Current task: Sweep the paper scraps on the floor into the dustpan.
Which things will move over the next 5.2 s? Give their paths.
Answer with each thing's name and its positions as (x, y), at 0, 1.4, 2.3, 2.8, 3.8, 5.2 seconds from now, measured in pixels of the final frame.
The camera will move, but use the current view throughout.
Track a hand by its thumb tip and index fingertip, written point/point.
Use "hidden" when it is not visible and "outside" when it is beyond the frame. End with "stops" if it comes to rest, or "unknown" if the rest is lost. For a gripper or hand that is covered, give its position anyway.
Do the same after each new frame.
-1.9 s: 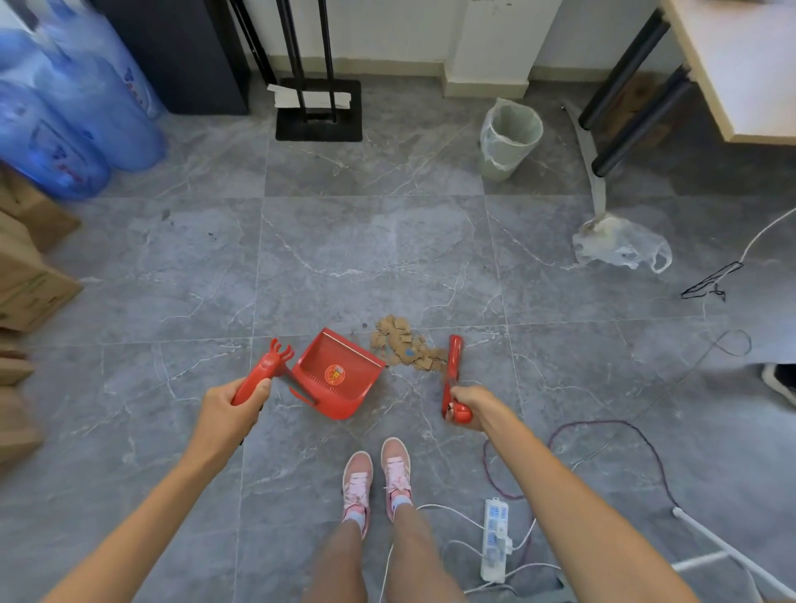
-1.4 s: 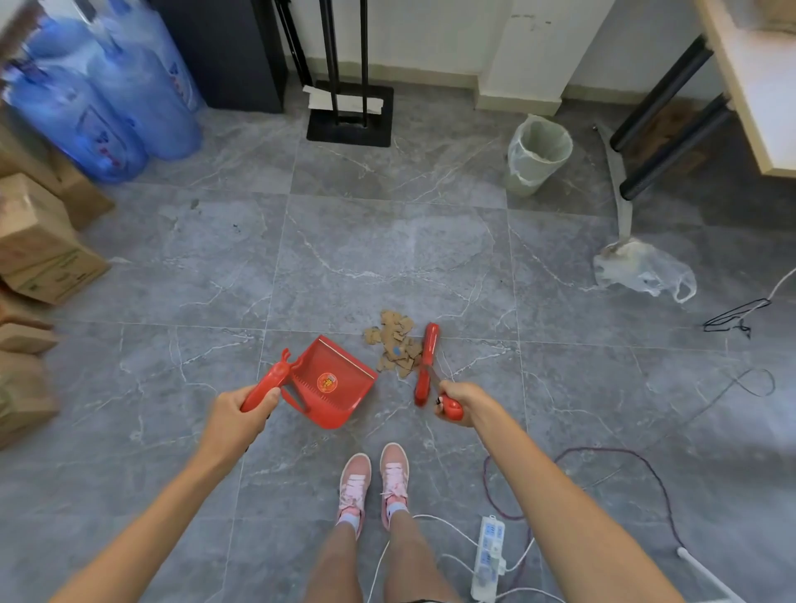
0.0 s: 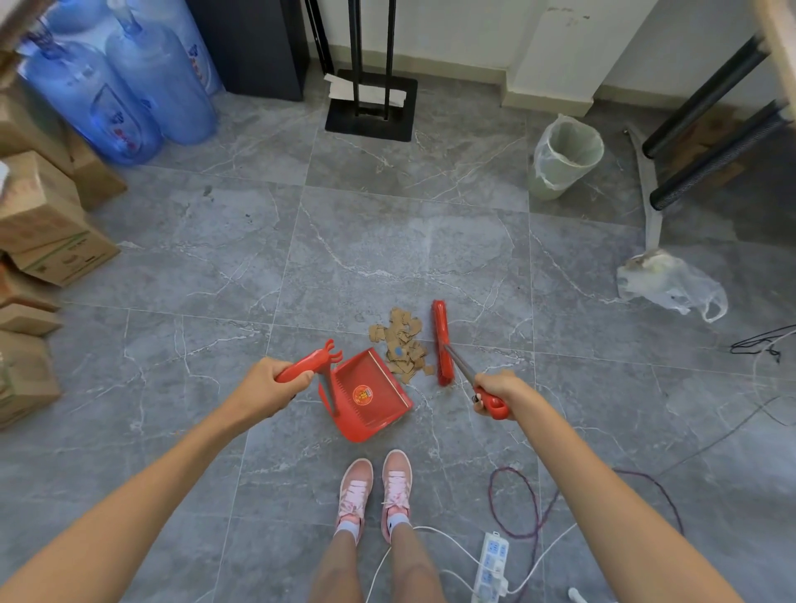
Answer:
red long-handled dustpan: (359, 394) (339, 386) (326, 397) (322, 401) (288, 439) (287, 419)
red broom with gray shaft: (459, 362) (427, 355) (373, 416) (392, 437) (359, 374) (477, 410)
pile of brown paper scraps: (400, 343) (395, 348) (340, 381) (332, 405) (293, 433) (303, 419)
left hand: (311, 375)/(294, 391) (306, 401)/(286, 410) (319, 406)/(303, 412) (304, 410)/(286, 419) (223, 467)/(206, 482) (240, 415)/(217, 423)
right hand: (476, 389)/(477, 387) (436, 390)/(439, 388) (375, 472)/(378, 466) (426, 486)/(426, 488) (398, 420)/(395, 410) (507, 459)/(503, 460)

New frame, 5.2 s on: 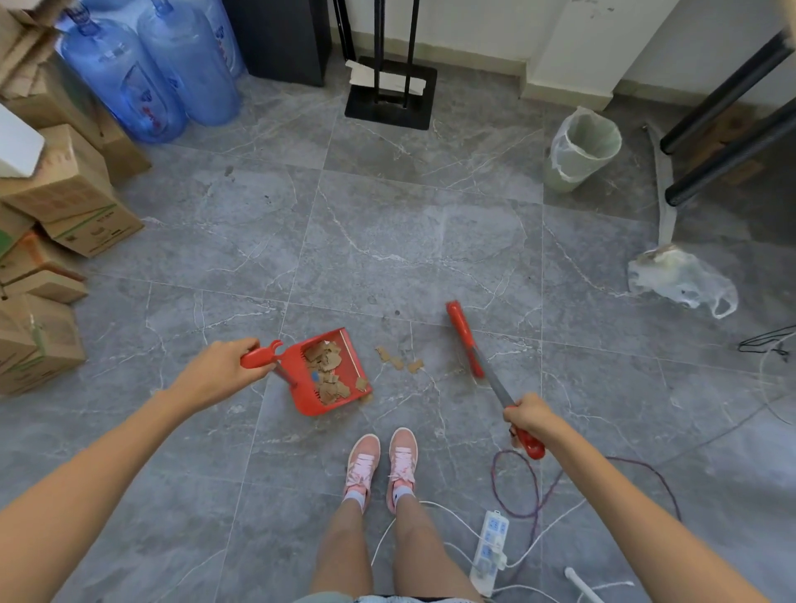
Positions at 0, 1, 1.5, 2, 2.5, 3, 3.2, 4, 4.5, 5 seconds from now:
red long-handled dustpan: (313, 372) (306, 361) (302, 369) (285, 360) (291, 402) (279, 411) (265, 421) (245, 438) (239, 449) (250, 466)
red broom with gray shaft: (490, 375) (356, 388) (382, 398) (427, 400) (430, 417) (414, 420) (393, 425) (304, 464) (321, 480) (366, 483)
pile of brown paper scraps: (330, 370) (321, 357) (317, 369) (300, 358) (305, 402) (293, 410) (280, 420) (263, 433) (257, 445) (265, 461)
left hand: (271, 365)/(250, 371) (263, 373)/(242, 370) (254, 356)/(233, 354) (226, 363)/(202, 361) (237, 382)/(213, 383) (237, 407)/(211, 411) (230, 414)/(206, 417) (215, 453)/(194, 455) (198, 468)/(169, 472) (191, 458)/(164, 477)
right hand: (516, 421)/(513, 421) (356, 437)/(359, 438) (420, 449)/(418, 451) (458, 451)/(458, 453) (453, 463)/(453, 464) (438, 469)/(436, 472) (409, 472)/(406, 478) (308, 513)/(306, 517) (359, 538)/(354, 545) (397, 544)/(393, 548)

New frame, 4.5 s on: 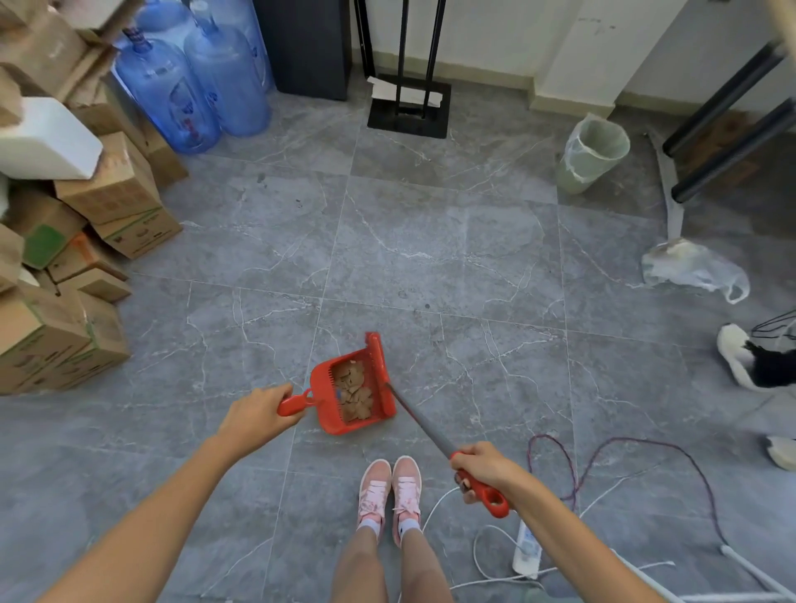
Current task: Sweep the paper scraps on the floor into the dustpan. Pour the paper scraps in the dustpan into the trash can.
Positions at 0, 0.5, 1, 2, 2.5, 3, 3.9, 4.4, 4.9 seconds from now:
red long-handled dustpan: (338, 394) (360, 400) (404, 337) (522, 263) (602, 181) (610, 101) outside outside outside
red broom with gray shaft: (417, 418) (461, 417) (499, 367) (624, 307) (669, 254) (675, 176) (718, 94) (741, 59) (776, 22)
pile of brown paper scraps: (353, 390) (373, 395) (417, 329) (536, 255) (613, 175) (621, 98) outside outside outside
left hand: (304, 410)/(280, 413) (309, 392)/(288, 407) (339, 325)/(314, 347) (481, 224)/(472, 246) (558, 153)/(550, 176) (575, 67)/(565, 84) outside outside outside
right hand: (457, 468)/(456, 470) (495, 468)/(495, 469) (536, 431)/(536, 428) (642, 370)/(644, 366) (662, 305)/(672, 301) (679, 214)/(690, 208) (737, 123)/(749, 114) (766, 82)/(780, 71) (783, 47)/outside

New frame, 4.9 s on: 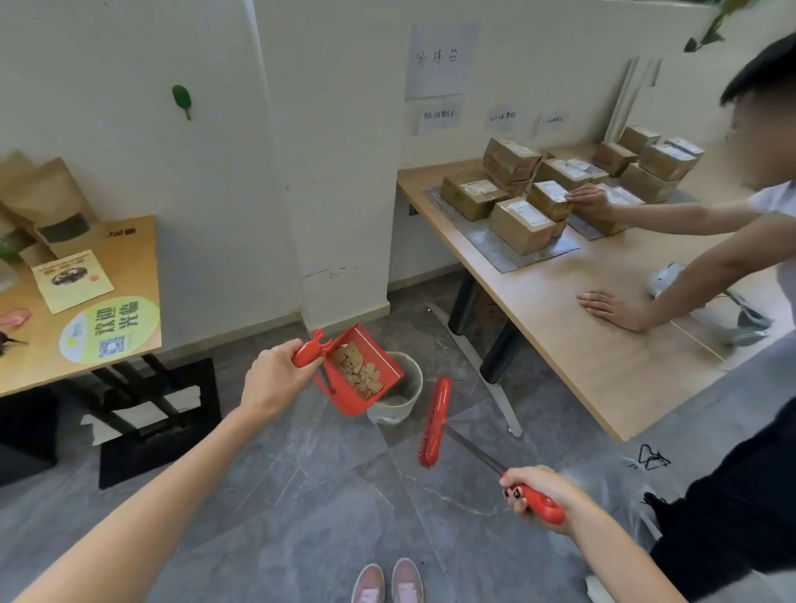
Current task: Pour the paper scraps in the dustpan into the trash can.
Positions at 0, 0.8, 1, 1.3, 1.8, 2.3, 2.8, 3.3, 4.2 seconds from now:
red long-handled dustpan: (351, 373) (364, 339) (371, 336) (378, 333) (392, 328) (395, 322) (404, 320) (410, 325) (410, 327)
red broom with gray shaft: (474, 450) (445, 375) (444, 379) (448, 379) (450, 377) (457, 376) stops
pile of brown paper scraps: (358, 369) (367, 349) (372, 348) (378, 344) (389, 340) (392, 342) (403, 350) (404, 367) (403, 380)
left hand: (318, 357)/(300, 371) (332, 347)/(323, 356) (331, 348)/(323, 353) (325, 368)/(338, 355) (360, 341)/(367, 342) (340, 356)/(358, 351) (362, 349)/(374, 349) (351, 364)/(369, 358) (364, 382)/(380, 374)
right hand: (502, 490)/(508, 485) (456, 426)/(452, 417) (451, 425)/(448, 415) (456, 424)/(455, 416) (457, 428)/(456, 420) (461, 425)/(463, 416) (466, 421)/(466, 416) stops

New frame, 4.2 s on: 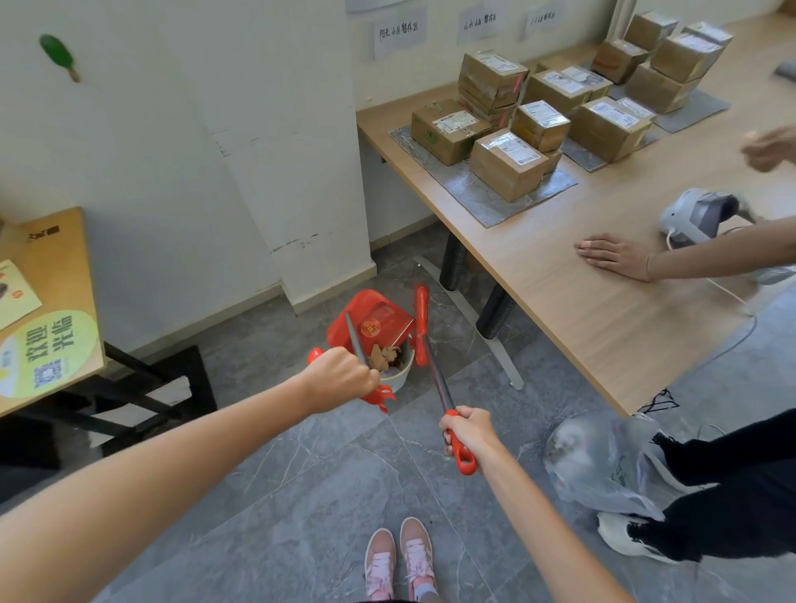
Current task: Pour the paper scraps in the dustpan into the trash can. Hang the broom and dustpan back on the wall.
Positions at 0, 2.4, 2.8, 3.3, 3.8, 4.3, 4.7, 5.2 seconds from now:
red long-handled dustpan: (367, 327) (361, 331) (326, 351) (292, 384) (249, 406) (210, 430) (208, 432) (231, 420)
red broom with gray shaft: (437, 374) hidden hidden hidden (364, 357) (302, 349) (274, 355) (250, 371)
left hand: (319, 399)/(333, 391) (361, 520)/(331, 501) (350, 393)/(295, 415) (203, 336)/(189, 396) (118, 372)/(130, 433) (103, 398)/(118, 456) (163, 402)/(184, 444) (235, 423)/(244, 447)

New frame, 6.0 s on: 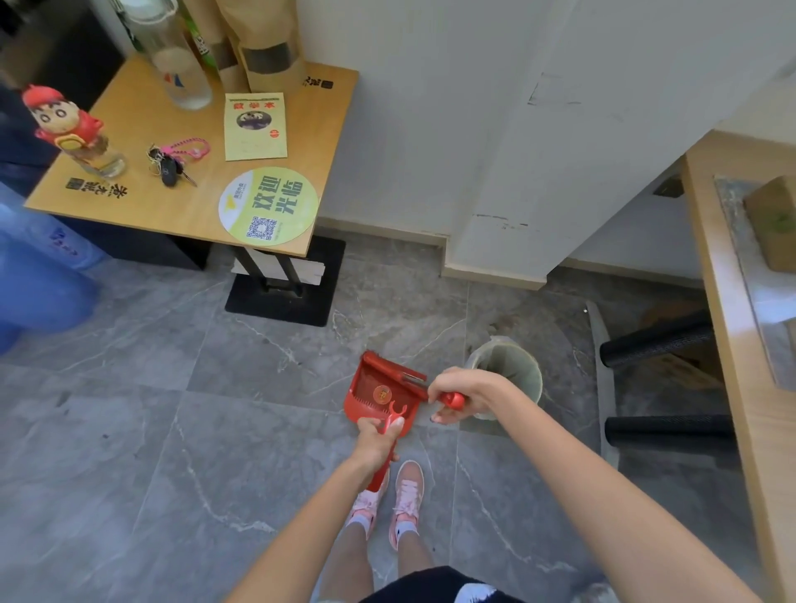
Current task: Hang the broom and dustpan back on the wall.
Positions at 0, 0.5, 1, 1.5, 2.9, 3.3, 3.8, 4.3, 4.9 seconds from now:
red long-handled dustpan: (379, 397) (374, 395) (375, 398) (375, 397) (371, 396) (375, 398) (404, 432) (395, 412) (407, 291)
red broom with gray shaft: (419, 387) (404, 383) (409, 394) (408, 395) (405, 397) (398, 401) (407, 367) (419, 303) (467, 56)
left hand: (400, 419)/(388, 425) (411, 418)/(403, 402) (413, 413)/(402, 392) (407, 411)/(411, 394) (406, 404)/(402, 390) (416, 434)/(386, 427) (402, 397)/(394, 401) (409, 271)/(397, 277) outside
right hand: (433, 405)/(436, 398) (393, 400)/(393, 388) (406, 406)/(407, 385) (408, 405)/(404, 395) (404, 408)/(405, 395) (391, 418)/(393, 398) (413, 370)/(404, 354) (426, 247)/(418, 217) outside

